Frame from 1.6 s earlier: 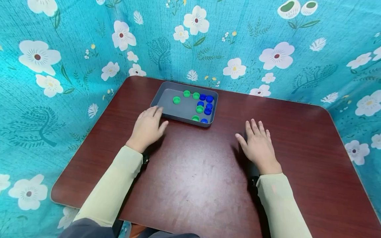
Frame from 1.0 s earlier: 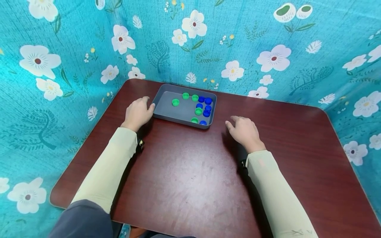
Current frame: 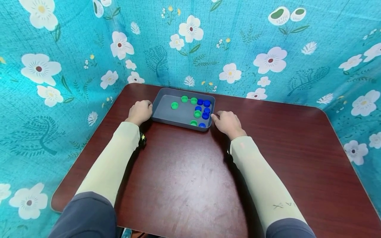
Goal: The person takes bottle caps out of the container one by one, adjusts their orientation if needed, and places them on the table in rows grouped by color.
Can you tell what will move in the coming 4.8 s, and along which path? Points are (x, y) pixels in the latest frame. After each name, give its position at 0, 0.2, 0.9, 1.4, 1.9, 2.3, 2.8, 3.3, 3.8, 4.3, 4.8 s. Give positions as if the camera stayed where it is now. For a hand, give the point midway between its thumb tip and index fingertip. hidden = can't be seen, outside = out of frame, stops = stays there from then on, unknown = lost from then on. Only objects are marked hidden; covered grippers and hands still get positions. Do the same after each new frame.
gray rectangular tray: (183, 109) (183, 109) (184, 110) (191, 111) (197, 114) (202, 117) (209, 119) (214, 120) stops
left hand: (154, 106) (154, 106) (155, 108) (163, 111) (169, 113) (174, 116) (181, 119) (186, 121) (187, 122) (187, 123) (187, 110)
right hand: (218, 115) (216, 115) (217, 118) (225, 119) (231, 123) (237, 128) (247, 132) (253, 134) stops

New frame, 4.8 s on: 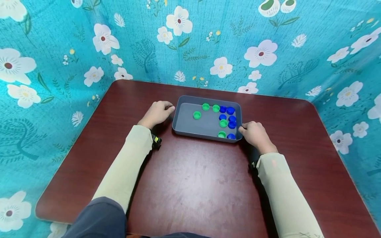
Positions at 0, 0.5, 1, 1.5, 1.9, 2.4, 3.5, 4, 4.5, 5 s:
right hand: (245, 132) (244, 129) (244, 126) (245, 127) (242, 116) (220, 106) (207, 107) (207, 107) (209, 104) (210, 101)

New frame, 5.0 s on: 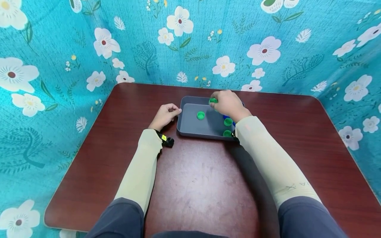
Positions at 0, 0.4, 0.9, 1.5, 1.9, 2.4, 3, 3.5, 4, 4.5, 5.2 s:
green bottle cap: (213, 100) (210, 104) (200, 119) (190, 135) (182, 141) (181, 143) stops
right hand: (213, 102) (210, 105) (200, 120) (190, 135) (183, 143) (183, 144) (184, 146) (184, 135) (194, 117) (194, 120) (200, 120)

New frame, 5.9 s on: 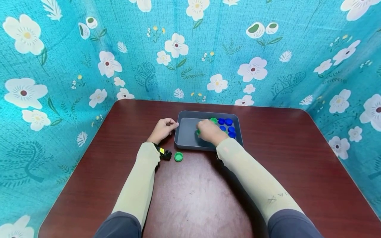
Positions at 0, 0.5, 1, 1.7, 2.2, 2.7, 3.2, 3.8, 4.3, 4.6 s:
green bottle cap: (198, 132) (198, 131) (197, 133) (198, 136) (197, 140) (195, 145) (192, 147) (189, 152) stops
right hand: (201, 133) (198, 132) (196, 134) (196, 137) (195, 141) (194, 144) (191, 149) (188, 155) stops

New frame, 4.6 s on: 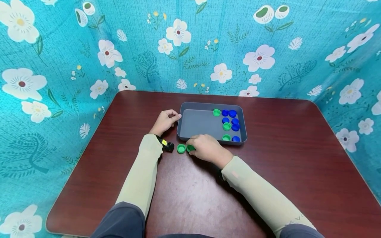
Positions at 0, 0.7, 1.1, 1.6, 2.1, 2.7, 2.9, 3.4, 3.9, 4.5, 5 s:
right hand: (191, 150) (191, 150) (192, 151) (192, 150) (196, 149) (207, 138) (211, 136) (219, 135) (224, 133) stops

